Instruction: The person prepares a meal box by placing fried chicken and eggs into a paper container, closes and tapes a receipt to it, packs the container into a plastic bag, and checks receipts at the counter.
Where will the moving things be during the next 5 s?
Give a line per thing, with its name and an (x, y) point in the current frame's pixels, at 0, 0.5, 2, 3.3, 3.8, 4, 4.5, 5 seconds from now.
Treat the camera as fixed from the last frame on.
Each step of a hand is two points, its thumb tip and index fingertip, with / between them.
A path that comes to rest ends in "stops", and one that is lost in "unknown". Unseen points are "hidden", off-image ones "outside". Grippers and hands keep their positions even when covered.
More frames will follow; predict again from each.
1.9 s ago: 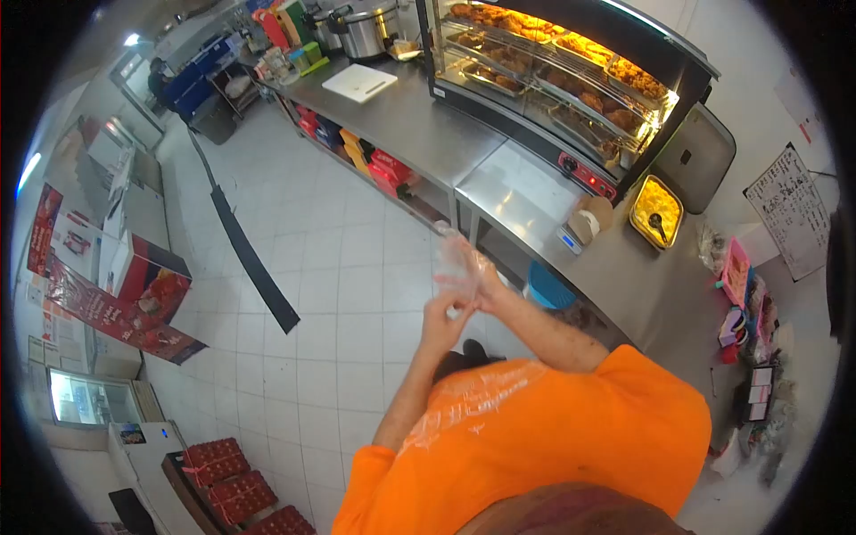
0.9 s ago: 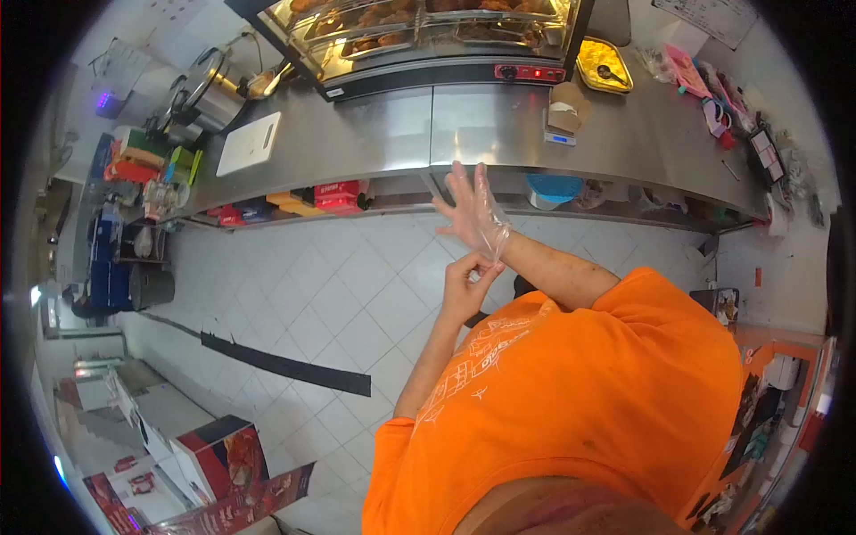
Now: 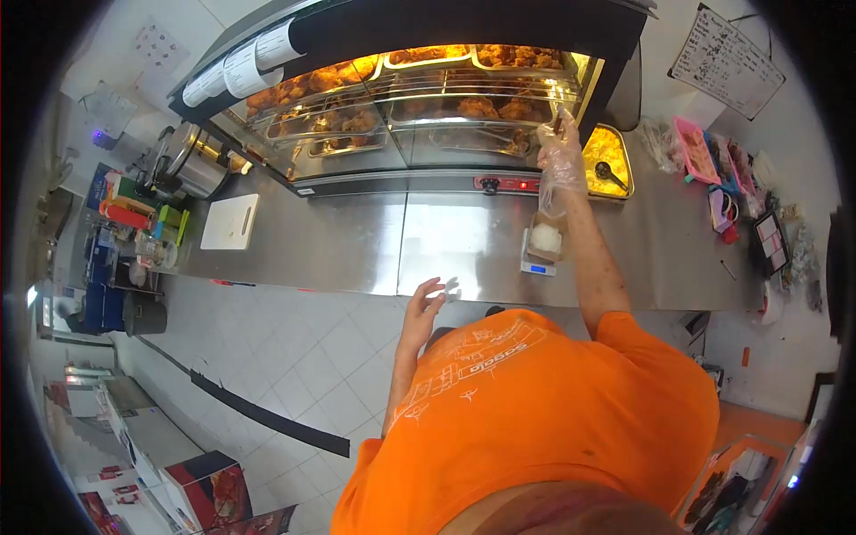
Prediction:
sliding glass warmer door: (481, 118) (381, 123) stops
handful of fried chicken pieces: hidden hidden (504, 60) (529, 217) (528, 211) (525, 225) stops
left hand: (444, 296)/(440, 279) (462, 248)/(456, 230) (423, 260)/(427, 248) (436, 260)/(440, 251) (433, 264)/(436, 255) (431, 264)/(434, 255) (427, 265)/(429, 256) (419, 276)/(421, 268)
right hand: (538, 130)/(560, 112) (513, 50)/(515, 39) (506, 30)/(510, 23) (548, 232)/(555, 227) (544, 225)/(541, 217) (560, 221)/(560, 218) (546, 234)/(553, 227) (496, 201)/(494, 195)

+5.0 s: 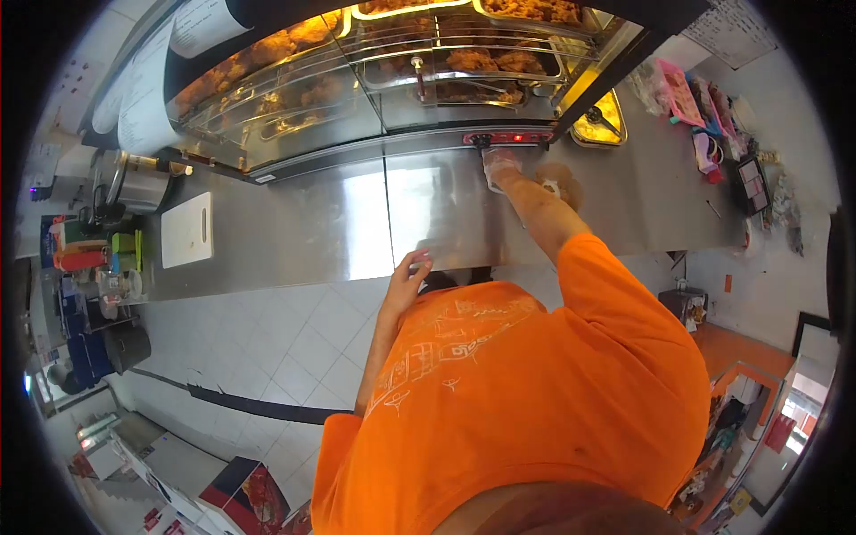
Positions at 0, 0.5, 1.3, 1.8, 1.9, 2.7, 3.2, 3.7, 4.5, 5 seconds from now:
sliding glass warmer door: (350, 83) (350, 83) (350, 83) (350, 83) (350, 83) hidden hidden (351, 84) (452, 74) (462, 70)
fried chicken piece: hidden hidden hidden (533, 11) (534, 15) (546, 179) (560, 196) hidden hidden hidden
fried chicken piece: hidden hidden hidden hidden hidden hidden hidden (557, 19) (568, 180) (576, 194)
left hand: (431, 263)/(428, 251) (436, 257)/(433, 246) (444, 249)/(444, 239) (439, 247)/(437, 234) (435, 248)/(433, 236) (446, 246)/(446, 236) (446, 239)/(446, 229) (434, 83)/(397, 55) (546, 94)/(522, 59) (495, 170)/(489, 151)
right hand: (490, 157)/(486, 150) (538, 185)/(539, 181) (579, 104)/(573, 101) outside (529, 10)/(545, 2) (548, 191)/(542, 176) (562, 182)/(564, 176) (555, 5)/(561, 5) (566, 183)/(565, 174) (564, 301)/(566, 298)

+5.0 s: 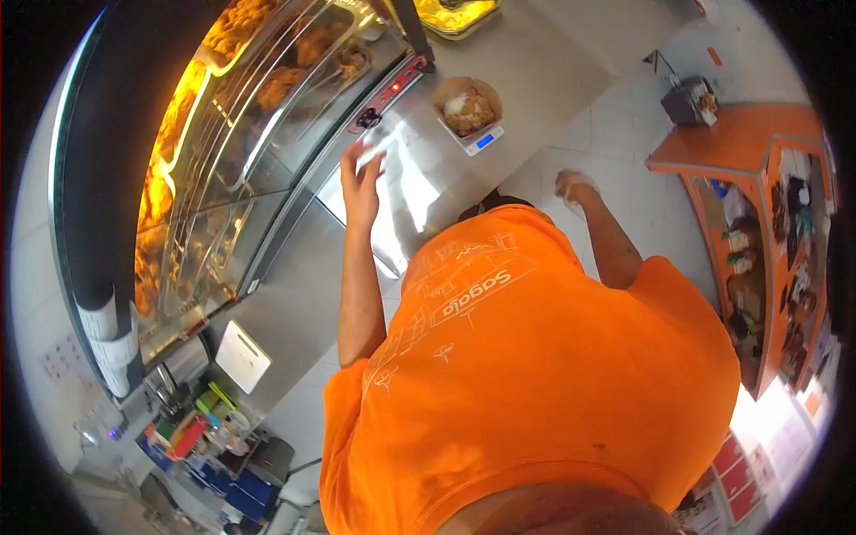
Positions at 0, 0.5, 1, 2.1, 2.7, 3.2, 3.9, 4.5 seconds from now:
brown paper meal box: (468, 107) (468, 107) (468, 107) (468, 107) (468, 107) (529, 66) (549, 61) (549, 61)
white paper receipt: hidden hidden (111, 399) (136, 430) (434, 127) (514, 51) outside outside
black serving spoon: outside outside outside outside outside outside outside (438, 1)
left hand: (378, 158)/(362, 142) (314, 190)/(306, 177) (154, 380)/(151, 391) (122, 412)/(122, 419) (457, 122)/(435, 122) (508, 60)/(503, 64) outside outside
right hand: (562, 191)/(563, 186) (555, 234)/(553, 226) (558, 197)/(557, 192) (566, 132)/(570, 126) (601, 156)/(603, 158) (675, 144)/(672, 145) outside outside

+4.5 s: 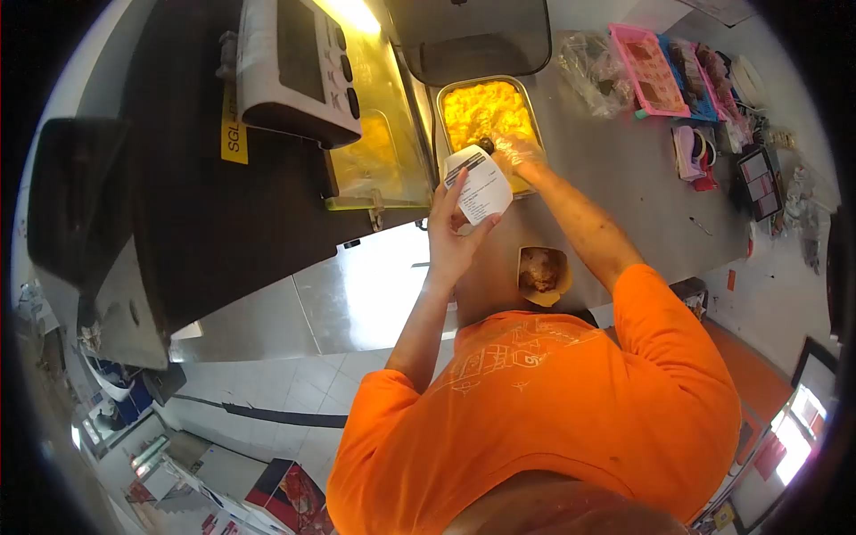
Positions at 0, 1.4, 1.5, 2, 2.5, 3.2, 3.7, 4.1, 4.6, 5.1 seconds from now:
white paper receipt: (477, 186) (474, 264) (481, 275) (473, 303) (552, 293) (666, 197) (647, 200) (633, 225) (677, 251) (545, 268)
black serving spoon: (488, 146) (560, 233) (546, 251) (522, 171) (497, 154) stops
small sauce packet: hidden hidden hidden hidden hidden hidden (697, 93) (645, 204) (646, 209) (647, 215)
left hand: (495, 220)/(467, 172) (487, 274)/(458, 237) (492, 281)/(464, 243) (478, 304)/(445, 275) (523, 285)/(509, 274) (651, 215)/(640, 213) (630, 222)/(614, 207) (610, 236)/(603, 225) (663, 282)/(647, 239) (583, 255)/(530, 243)
right hand: (497, 150)/(497, 136) (551, 261)/(552, 235) (560, 285)/(561, 245) (541, 206)/(543, 166) (608, 85)/(607, 88) (716, 86)/(717, 86) (712, 90)/(713, 91) (681, 193)/(686, 190) (670, 209)/(671, 199) (579, 283)/(593, 251)

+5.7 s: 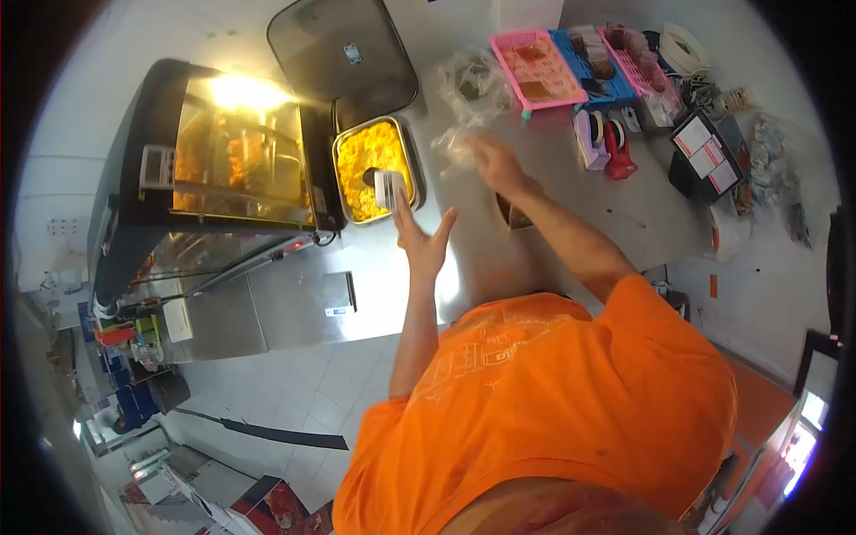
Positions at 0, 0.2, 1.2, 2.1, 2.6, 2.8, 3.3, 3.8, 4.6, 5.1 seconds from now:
brown paper meal box: (516, 209) (516, 209) (516, 209) (516, 209) (516, 209) (516, 209) (521, 199) (529, 207) (548, 242) (552, 242)
white paper receipt: (389, 190) (503, 194) (604, 233) (600, 240) (591, 224) stops
pen: (626, 218) (624, 220) (612, 231) (590, 251) (575, 229) (589, 229) (621, 228) stops
left hand: (448, 214)/(401, 188) (478, 239)/(469, 224) (567, 253)/(566, 230) (570, 258)/(564, 233) (549, 256)/(534, 236) (528, 239)/(502, 223) (522, 214)/(509, 198) (521, 218)/(521, 202) (537, 240)/(538, 222) (553, 246)/(553, 233)
right hand: (472, 157)/(465, 141) (489, 94)/(490, 83) (606, 230)/(605, 225) (591, 253)/(591, 248) (588, 236)/(579, 221) (566, 222)/(560, 202) (536, 208)/(537, 184) (541, 212)/(533, 198) (550, 233)/(549, 224) (559, 247)/(562, 238)

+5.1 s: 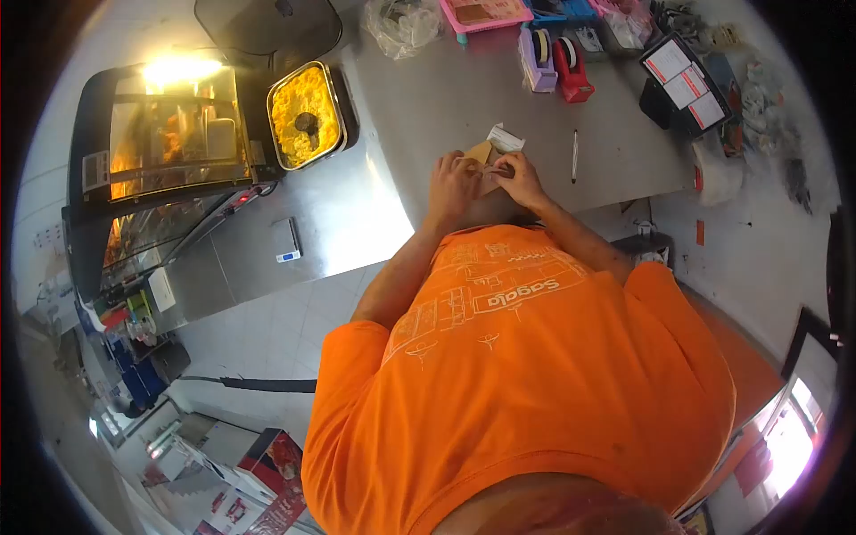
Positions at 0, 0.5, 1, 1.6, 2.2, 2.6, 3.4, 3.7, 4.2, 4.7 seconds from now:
white paper receipt: (506, 138) (506, 138) (506, 138) (506, 138) (497, 140) (476, 167) (476, 174) (464, 192) (479, 170) (475, 172)
left hand: (474, 174)/(473, 160) (475, 168)/(476, 161) (475, 166)/(478, 163) (465, 177)/(469, 160) (464, 162)/(443, 150) (467, 173)/(466, 160) (474, 190)/(472, 168) stops
right hand: (492, 175)/(496, 165) (485, 169)/(490, 164) (483, 170)/(486, 163) (484, 159)/(484, 155) (508, 134)/(529, 125) (487, 165)/(498, 148) (582, 79)/(579, 78) (601, 97)/(592, 94) (561, 101)/(559, 97) (548, 69)/(547, 71)

